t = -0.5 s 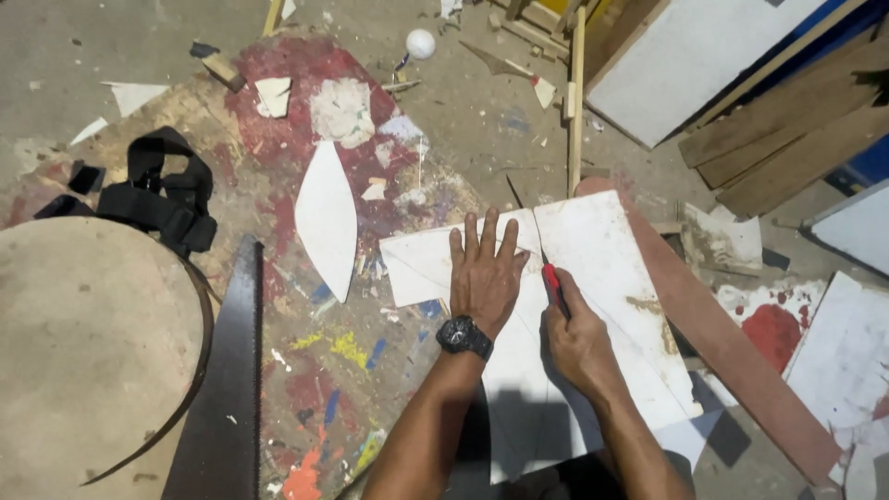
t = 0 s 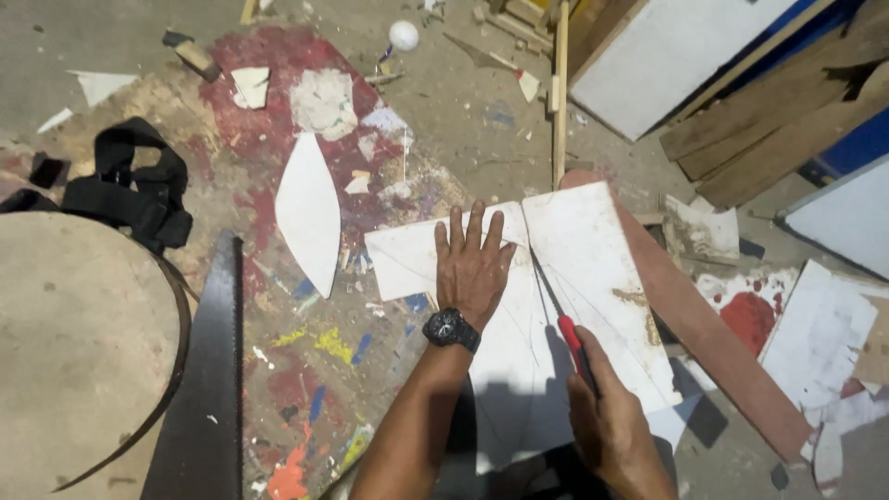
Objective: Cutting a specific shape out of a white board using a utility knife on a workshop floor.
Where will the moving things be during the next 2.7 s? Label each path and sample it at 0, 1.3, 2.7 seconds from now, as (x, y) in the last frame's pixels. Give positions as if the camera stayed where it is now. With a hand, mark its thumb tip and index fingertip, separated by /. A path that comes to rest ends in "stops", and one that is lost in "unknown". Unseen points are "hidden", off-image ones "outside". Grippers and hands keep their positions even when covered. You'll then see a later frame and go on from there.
red-handled knife: (565, 325) (564, 339) (538, 264)
white board with pencil outlines: (535, 319) (533, 329) (558, 274)
left hand: (515, 249)/(499, 217) (512, 252)/(495, 217) (451, 268)/(416, 250)
right hand: (570, 374)/(577, 323) (573, 383)/(574, 338) (552, 319)/(547, 261)

